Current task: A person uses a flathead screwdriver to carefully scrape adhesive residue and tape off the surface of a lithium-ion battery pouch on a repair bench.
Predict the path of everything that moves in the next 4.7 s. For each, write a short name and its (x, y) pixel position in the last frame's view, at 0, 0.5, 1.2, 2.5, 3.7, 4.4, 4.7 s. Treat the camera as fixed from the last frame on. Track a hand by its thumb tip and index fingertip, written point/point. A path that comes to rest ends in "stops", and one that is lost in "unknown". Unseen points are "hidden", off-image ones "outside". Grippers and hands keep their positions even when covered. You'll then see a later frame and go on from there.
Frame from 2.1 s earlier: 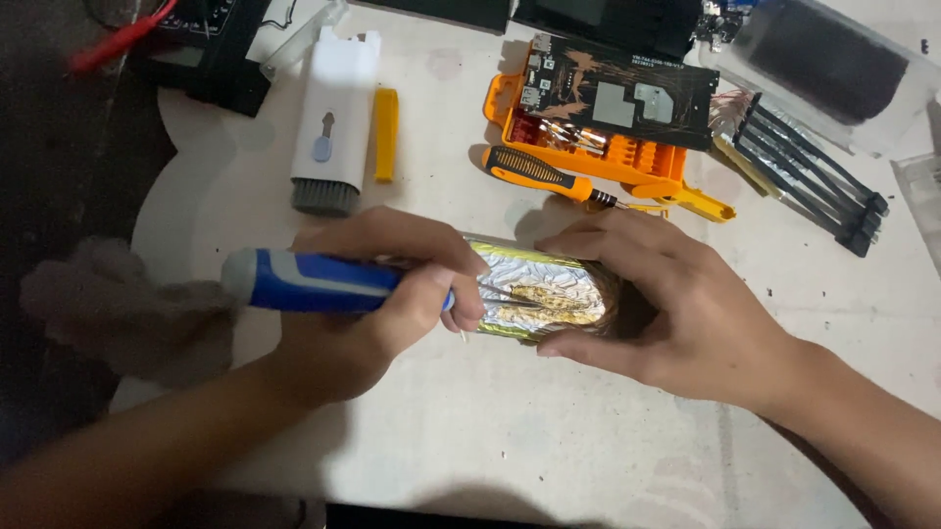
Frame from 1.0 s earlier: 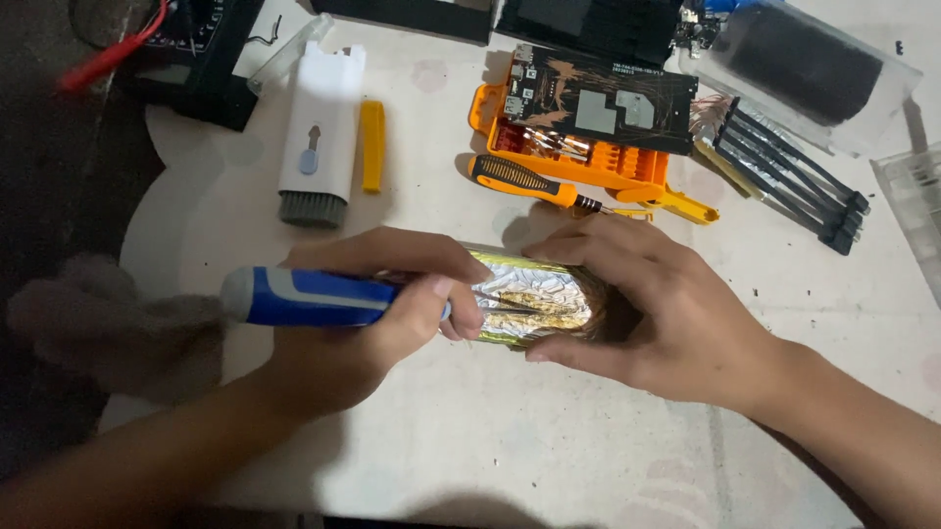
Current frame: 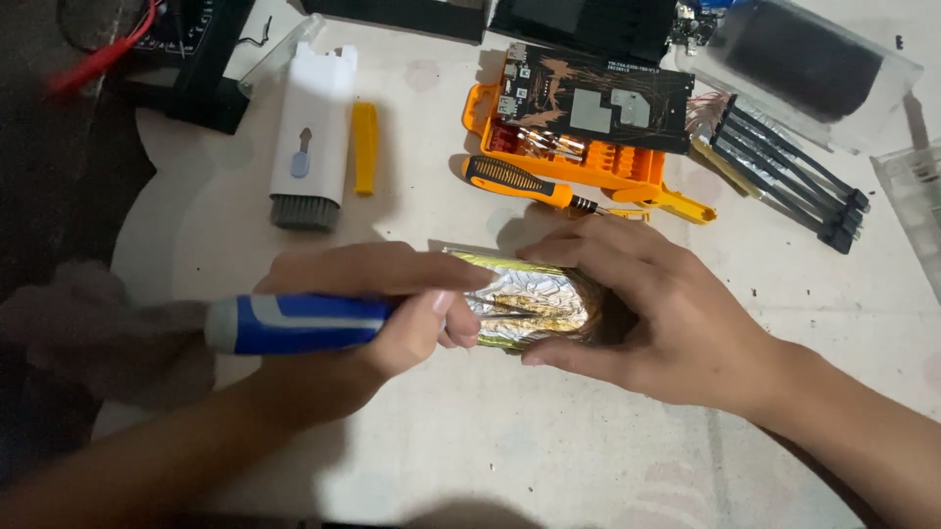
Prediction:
blue and grey flathead screwdriver: (350, 322) (366, 324) (369, 303) (363, 275) (370, 274) (346, 238) (344, 235)
left hand: (452, 289)/(471, 273) (463, 289)/(483, 297) (465, 283)/(491, 268) (461, 263)/(486, 258) (461, 264)/(493, 253) (421, 216)/(454, 191) (422, 212)/(451, 189)
right hand: (528, 369)/(524, 262) (530, 371)/(525, 262) (529, 367)/(525, 259) (530, 370)/(525, 260) (529, 368)/(521, 259) (541, 326)/(549, 267) (546, 312)/(554, 289)

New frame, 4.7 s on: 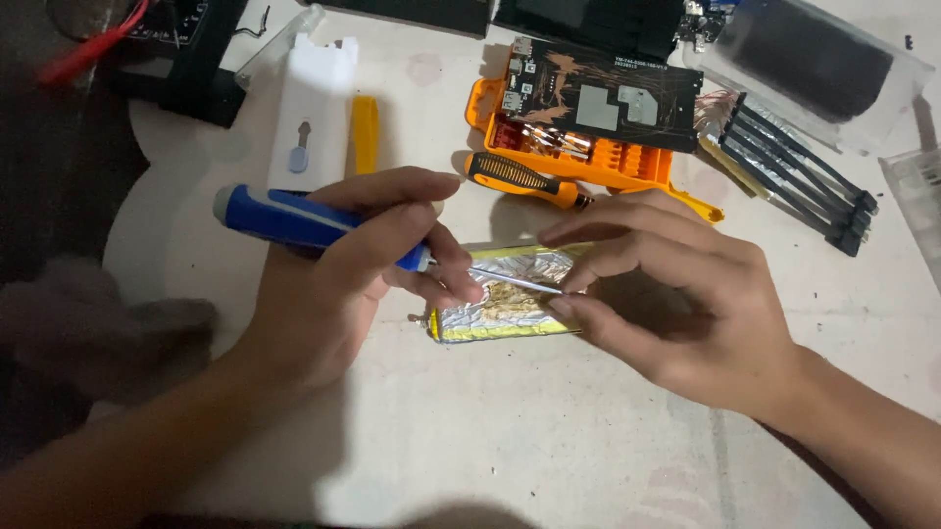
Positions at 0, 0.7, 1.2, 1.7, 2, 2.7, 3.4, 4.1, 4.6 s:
blue and grey flathead screwdriver: (346, 234) (331, 224) (328, 226) (282, 241) (288, 243) (264, 252) (281, 263) (273, 262) (288, 260)
left hand: (426, 211)/(456, 187) (403, 197)/(433, 168) (398, 202)/(438, 174) (350, 184)/(389, 211) (355, 186)/(397, 230) (311, 182)/(392, 262) (361, 209)/(396, 290) (350, 190)/(397, 276) (382, 201)/(405, 276)
right hand: (553, 315)/(562, 292) (619, 213)/(618, 202) (544, 313)/(534, 239) (549, 329)/(539, 250) stops

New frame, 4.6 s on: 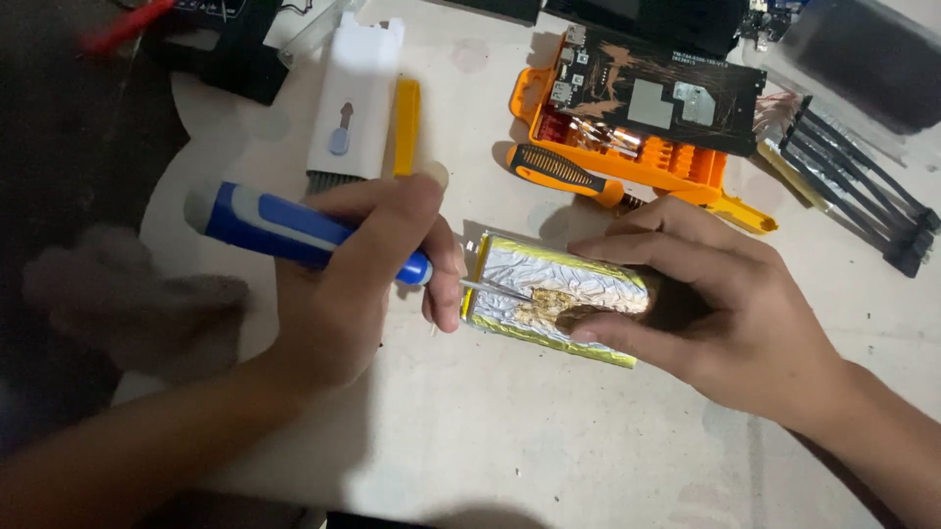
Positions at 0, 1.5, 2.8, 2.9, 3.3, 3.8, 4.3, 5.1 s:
blue and grey flathead screwdriver: (329, 244) (327, 235) (335, 248) (343, 255) (348, 256) (324, 250) (324, 257) (322, 276)
left hand: (429, 188)/(445, 268) (425, 171)/(444, 265) (465, 224)/(458, 278) (476, 240)/(465, 277) (465, 241)/(465, 288) (424, 204)/(443, 271) (436, 219)/(453, 286) (430, 224)/(455, 312)
right hand: (584, 337)/(579, 251) (586, 339)/(581, 254) (587, 339)/(578, 251) (588, 341)/(579, 252) (586, 340)/(580, 250) (588, 424)/(566, 254) (573, 397)/(568, 258) (571, 394)/(566, 260)

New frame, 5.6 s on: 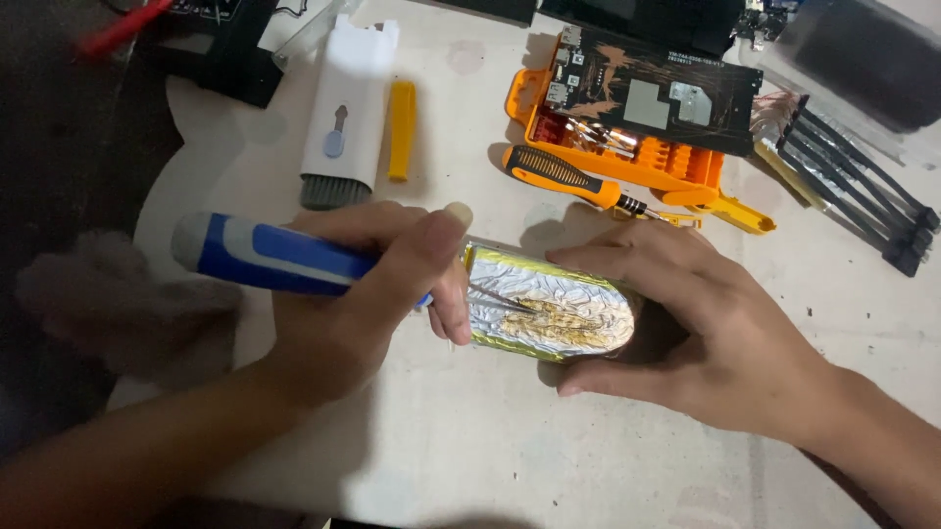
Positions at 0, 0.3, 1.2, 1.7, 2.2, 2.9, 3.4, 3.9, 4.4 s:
blue and grey flathead screwdriver: (325, 272) (339, 272) (365, 266) (339, 262) (359, 273) (363, 279) (342, 268) (361, 267) (352, 267)
left hand: (458, 219)/(464, 307) (474, 234)/(476, 316) (481, 247)/(485, 302) (439, 241)/(449, 294) (481, 274)/(486, 305) (474, 270)/(486, 311) (457, 251)/(472, 307) (486, 277)/(492, 286) (464, 252)/(474, 301)

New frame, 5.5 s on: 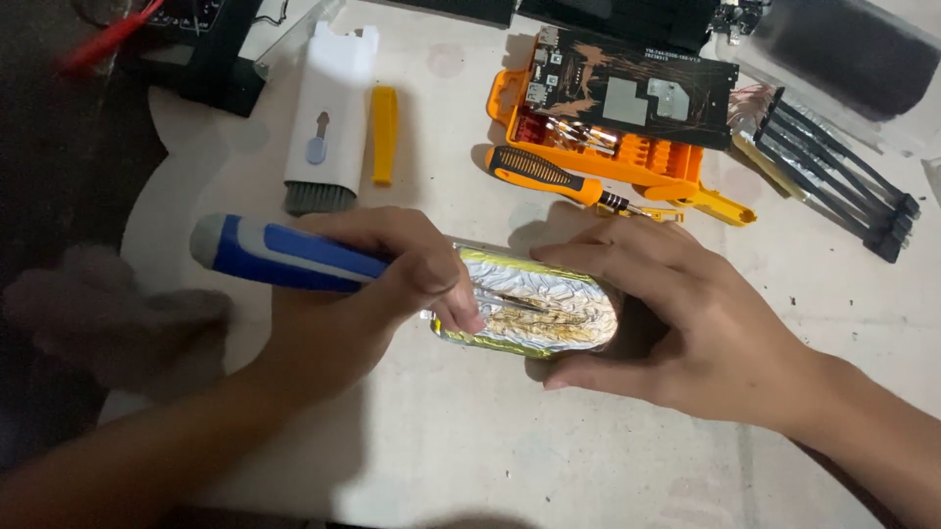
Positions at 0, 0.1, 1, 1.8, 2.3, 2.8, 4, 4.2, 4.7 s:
blue and grey flathead screwdriver: (338, 269) (340, 268) (348, 250) (353, 247) (334, 233) (326, 215) stops
left hand: (443, 261)/(458, 293) (448, 261)/(458, 293) (436, 248)/(452, 282) (454, 244)/(462, 276) (414, 210)/(448, 267) (401, 155)/(438, 271) (396, 153)/(434, 255) stops
right hand: (552, 388)/(539, 255) (553, 388)/(542, 253) (550, 389)/(540, 253) (548, 387)/(538, 254) (554, 397)/(539, 257) (577, 325)/(559, 303) (597, 313)/(567, 304) (582, 330)/(570, 302) (667, 185)/(681, 189)

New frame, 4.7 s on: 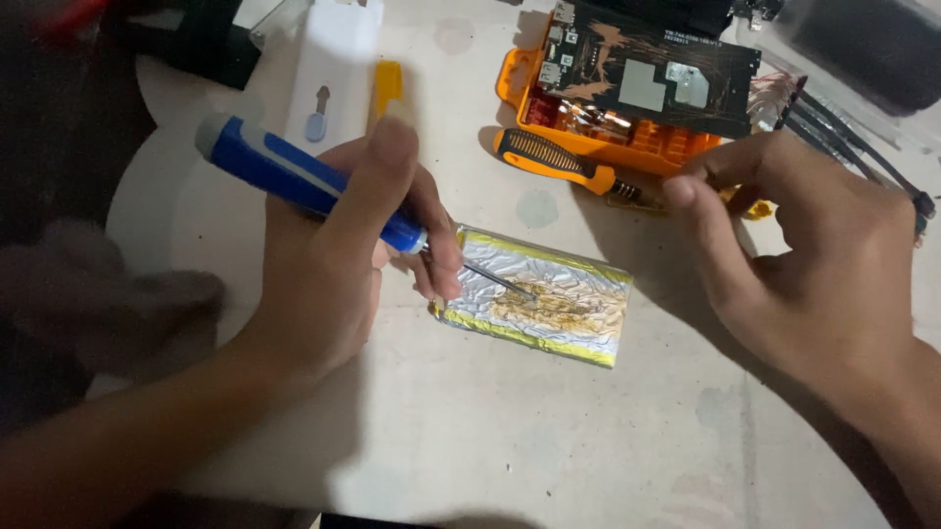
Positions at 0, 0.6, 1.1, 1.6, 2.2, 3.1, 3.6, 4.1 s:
blue and grey flathead screwdriver: (326, 193) (272, 183) (285, 203) (283, 208) (272, 223) (257, 279) (282, 278) (279, 299)
left hand: (401, 131)/(443, 244) (291, 103)/(387, 207) (298, 137)/(406, 217) (306, 144)/(407, 216) (293, 169)/(393, 226) (320, 241)/(393, 292) (387, 224)/(440, 297) (375, 268)/(433, 315)
right hand: (685, 176)/(699, 181) (639, 231)/(632, 227) (560, 376)/(569, 252) (583, 321)/(589, 291) (569, 372)/(551, 247) stops

